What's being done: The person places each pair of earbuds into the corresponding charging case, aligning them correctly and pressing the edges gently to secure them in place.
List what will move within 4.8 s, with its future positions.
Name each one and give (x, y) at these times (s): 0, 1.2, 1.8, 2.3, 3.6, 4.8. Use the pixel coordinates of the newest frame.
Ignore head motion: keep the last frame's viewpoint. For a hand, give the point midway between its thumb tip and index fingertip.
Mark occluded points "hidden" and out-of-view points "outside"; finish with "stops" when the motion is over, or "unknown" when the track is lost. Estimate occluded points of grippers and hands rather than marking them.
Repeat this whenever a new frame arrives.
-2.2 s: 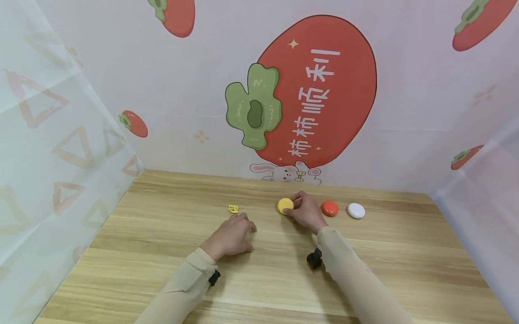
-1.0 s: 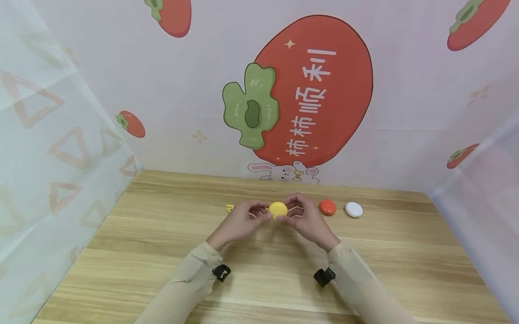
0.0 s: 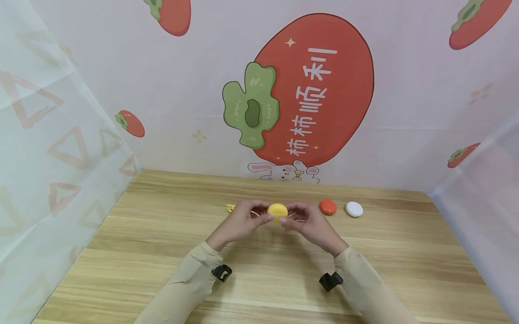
left hand: (275, 215) (280, 210) (283, 211) (283, 210) (281, 206) (241, 195)

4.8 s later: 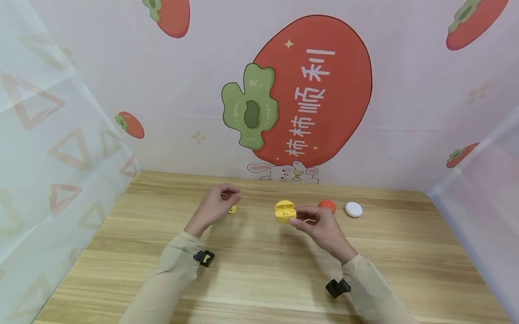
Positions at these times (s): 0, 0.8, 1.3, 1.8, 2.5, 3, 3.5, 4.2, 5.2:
yellow earbud: (233, 208) (233, 208) (233, 208) (234, 208) (234, 209) (234, 209) (235, 206) (249, 202) (268, 203)
left hand: (241, 195) (229, 204) (226, 210) (230, 214) (231, 214) (230, 212) (232, 207) (248, 202) (268, 202)

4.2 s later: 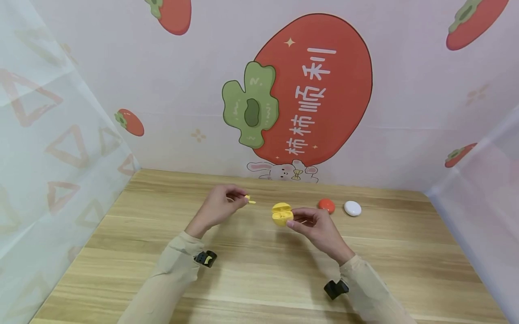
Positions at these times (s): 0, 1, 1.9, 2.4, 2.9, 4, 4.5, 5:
yellow earbud: (250, 200) (268, 201) (282, 206) (286, 204) (286, 204) (286, 206) hidden hidden
left hand: (248, 200) (268, 201) (284, 208) (287, 207) (286, 206) (286, 208) (287, 211) (277, 205)

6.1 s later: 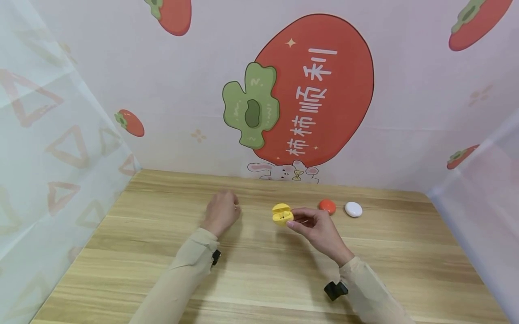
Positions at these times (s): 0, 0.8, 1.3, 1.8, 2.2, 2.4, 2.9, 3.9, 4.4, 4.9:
yellow earbud: hidden hidden (243, 204) (245, 203) (256, 203) (260, 203) (269, 204) (278, 205) stops
left hand: (237, 208) (237, 207) (244, 205) (248, 204) (257, 206) (262, 206) (270, 206) (279, 206) stops

